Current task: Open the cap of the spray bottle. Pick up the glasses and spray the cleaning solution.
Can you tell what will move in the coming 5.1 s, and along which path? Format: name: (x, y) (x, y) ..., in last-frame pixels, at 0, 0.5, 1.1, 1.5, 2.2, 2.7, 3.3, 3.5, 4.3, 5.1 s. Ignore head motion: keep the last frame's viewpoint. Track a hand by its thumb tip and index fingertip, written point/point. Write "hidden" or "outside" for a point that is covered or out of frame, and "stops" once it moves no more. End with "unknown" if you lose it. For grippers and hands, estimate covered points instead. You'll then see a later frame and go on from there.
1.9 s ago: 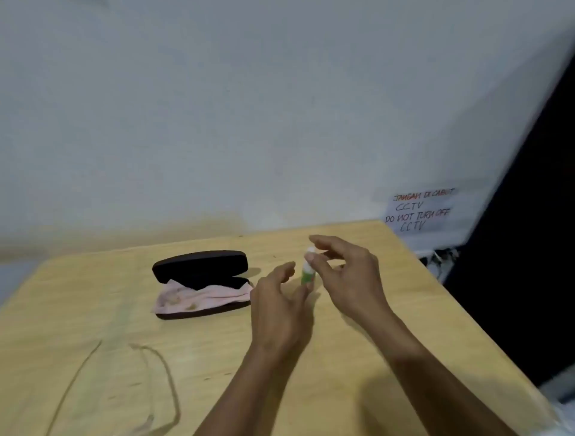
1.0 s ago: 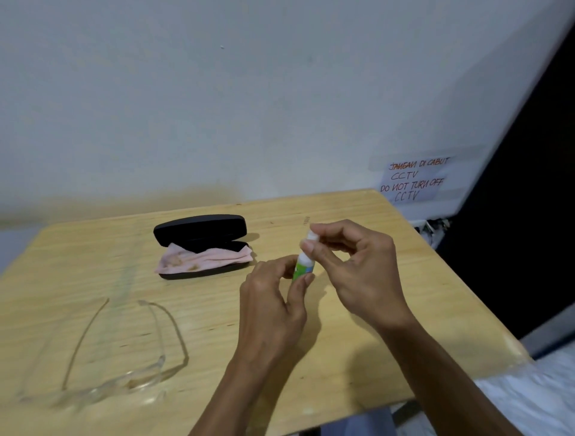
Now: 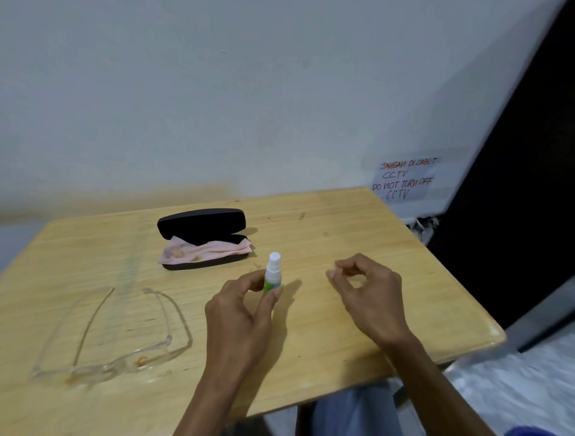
small spray bottle with green label: (272, 280) (279, 282) (279, 286) (275, 312) (269, 323) (256, 315) (212, 253) (224, 250) (225, 249) (212, 249)
clear-framed glasses: (108, 358) (108, 358) (108, 358) (108, 358) (133, 337) (141, 276) (170, 256) (174, 253) (179, 253) (179, 251)
left hand: (278, 288)/(271, 269) (285, 293)/(278, 273) (285, 304)/(270, 275) (118, 364)/(111, 343) (123, 341)/(123, 344) (113, 272)/(121, 288) (150, 250)/(151, 262) (153, 245)/(158, 261) (157, 244)/(160, 262) (160, 239)/(163, 260)
right hand: (330, 271)/(335, 269) (332, 280)/(337, 271) (275, 281)/(283, 251) (283, 279)/(278, 261) (277, 288)/(268, 270) (249, 258)/(235, 260) (203, 242)/(183, 209) (209, 234)/(196, 200) (203, 234)/(197, 198) (191, 226)/(182, 201)

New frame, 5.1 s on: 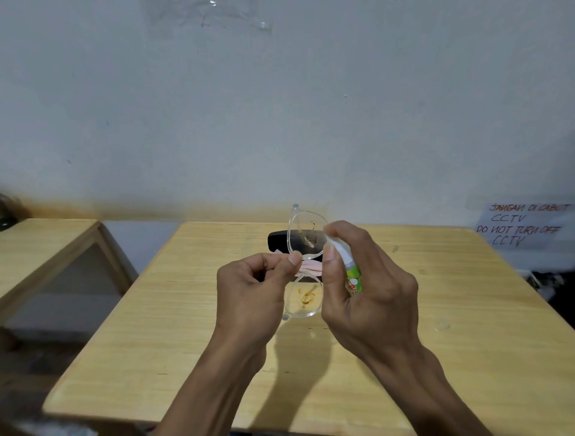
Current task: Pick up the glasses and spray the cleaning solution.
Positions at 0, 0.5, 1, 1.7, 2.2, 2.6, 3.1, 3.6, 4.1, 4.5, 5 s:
small spray bottle with green label: (349, 270) (339, 321) (339, 317) (353, 303) (347, 284) (359, 265) (352, 267) (356, 262) (399, 269) (415, 273) (412, 265)
clear-framed glasses: (304, 265) (285, 242) (286, 243) (283, 244) (287, 248) (291, 263) (293, 267) (294, 268) (276, 273) (272, 281) (262, 276)
left hand: (300, 253)/(300, 271) (285, 229)/(284, 244) (288, 230)/(285, 245) (280, 236)/(280, 247) (280, 240)/(281, 248) (280, 255)/(277, 269) (284, 256)/(283, 269) (283, 258)/(282, 270) (260, 263)/(262, 271) (255, 273)/(255, 280) (248, 268)/(250, 278)
right hand: (333, 247)/(330, 226) (320, 296)/(313, 263) (319, 289)/(312, 268) (349, 268)/(341, 251) (331, 255)/(319, 253) (348, 232)/(334, 221) (343, 227)/(335, 225) (352, 229)/(343, 217) (401, 248)/(411, 232) (414, 262)/(419, 250) (399, 253)/(410, 236)

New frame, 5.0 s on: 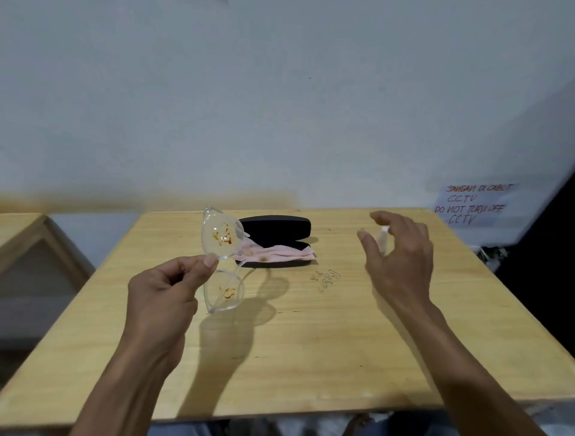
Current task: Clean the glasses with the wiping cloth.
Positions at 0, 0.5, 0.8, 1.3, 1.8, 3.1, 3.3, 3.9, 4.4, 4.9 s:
clear-framed glasses: (222, 263) (195, 269) (192, 269) (200, 270) (239, 278) (258, 275) (257, 276) (252, 272) (259, 270) (256, 270)
pink wiping cloth: (275, 253) (267, 251) (260, 252) (271, 237) (269, 244) (266, 244) (266, 247) (256, 248) (269, 240) (263, 242)
left hand: (212, 256)/(214, 266) (186, 265)/(191, 274) (183, 266)/(190, 277) (193, 262)/(194, 273) (237, 269)/(238, 280) (263, 266)/(261, 279) (258, 266)/(261, 278) (252, 262)/(253, 276) (259, 258)/(258, 276) (254, 259)/(254, 279)
right hand: (363, 234)/(373, 217) (285, 256)/(288, 251) (284, 256)/(287, 258) (284, 205)/(286, 221) (277, 205)/(284, 223) (265, 235)/(263, 228) (261, 252)/(259, 232) (254, 248)/(258, 235) (264, 234)/(267, 225) (255, 247)/(263, 238)

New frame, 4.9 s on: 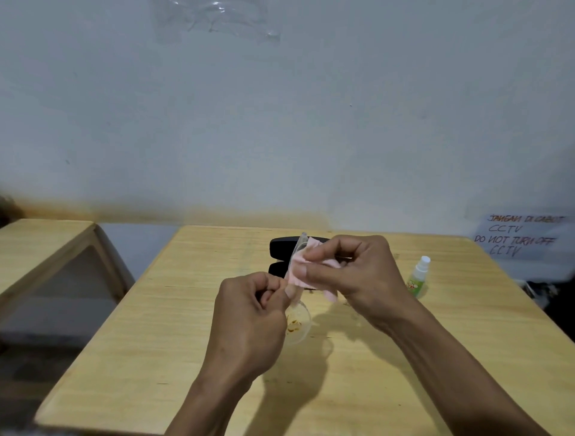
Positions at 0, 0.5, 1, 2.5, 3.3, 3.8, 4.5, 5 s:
clear-framed glasses: (297, 293) (299, 290) (295, 287) (299, 283) (274, 249) (290, 251) (293, 241) (292, 241)
pink wiping cloth: (312, 268) (306, 262) (317, 263) (311, 257) (320, 269) (296, 287) (301, 273) (302, 273)
left hand: (296, 283)/(295, 303) (294, 278)/(292, 297) (291, 277)/(292, 297) (298, 266)/(292, 289) (268, 245)/(271, 249) (285, 251)/(288, 259) (292, 241)/(291, 249) (288, 238)/(288, 249)
right hand: (298, 271)/(307, 262) (298, 248)/(306, 246) (311, 250)/(317, 247) (295, 259)/(306, 250) (336, 256)/(332, 257) (290, 274)/(295, 269) (296, 260)/(305, 257) (300, 255)/(310, 254)

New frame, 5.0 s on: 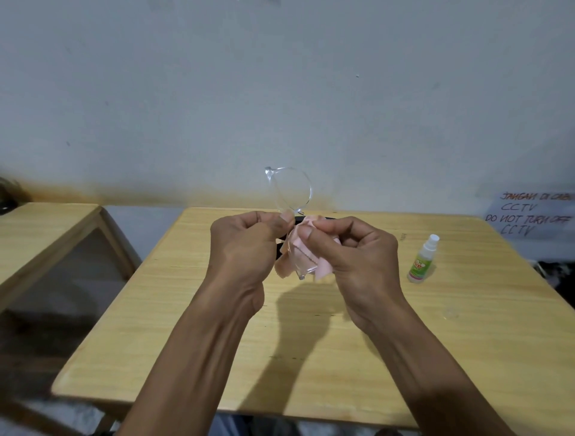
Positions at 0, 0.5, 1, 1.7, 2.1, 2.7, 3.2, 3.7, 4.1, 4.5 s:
clear-framed glasses: (296, 218) (299, 215) (293, 208) (286, 207) (303, 205) (305, 205) (310, 210) (299, 214) (298, 241) (264, 300)
pink wiping cloth: (306, 250) (309, 252) (318, 246) (311, 251) (316, 237) (317, 239) (315, 245) (328, 249) (347, 236) (392, 266)
left hand: (292, 214)/(292, 226) (297, 214)/(296, 225) (290, 204)/(288, 214) (283, 205)/(280, 212) (299, 206)/(299, 215) (300, 208)/(298, 219) (303, 211)/(303, 221) (292, 213)/(290, 223) (288, 233)/(283, 249) (258, 294)/(258, 299)
right hand: (304, 232)/(315, 231) (291, 242)/(301, 238) (312, 236)/(323, 237) (297, 248)/(312, 247) (301, 225)/(317, 225) (305, 228)/(316, 227) (306, 237)/(310, 225) (318, 246)/(323, 239) (347, 222)/(356, 214) (397, 250)/(406, 242)

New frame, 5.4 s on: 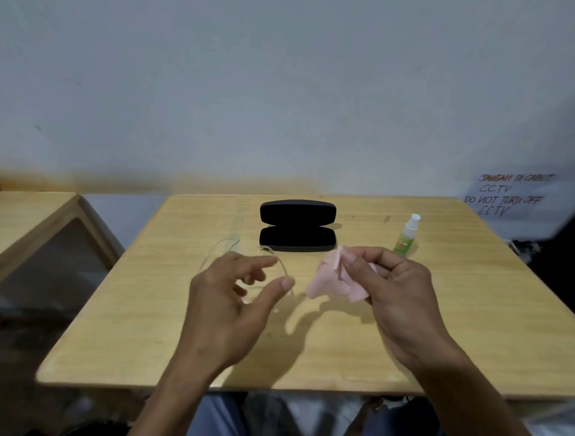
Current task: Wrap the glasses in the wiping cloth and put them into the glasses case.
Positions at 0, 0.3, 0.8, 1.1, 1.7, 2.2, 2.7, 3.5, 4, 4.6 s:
pink wiping cloth: (338, 277) (338, 289) (342, 303) (347, 290) (350, 279) (360, 266) (365, 278) (346, 284) (345, 294) (356, 245)
left hand: (294, 283)/(281, 259) (340, 285)/(332, 277) (323, 263)/(321, 277) (320, 265)/(316, 278) (315, 245)/(311, 265) (319, 232)/(319, 246) (317, 260)/(316, 264) (286, 243)/(288, 252) (286, 250)/(288, 262) (306, 237)/(306, 240)
right hand: (348, 258)/(343, 257) (340, 268)/(330, 272) (336, 303)/(336, 291) (354, 280)/(346, 281) (375, 237)/(361, 253) (385, 220)/(382, 234) (407, 220)/(400, 224) (417, 245)/(414, 252) (428, 256)/(409, 269) (420, 232)/(414, 235)

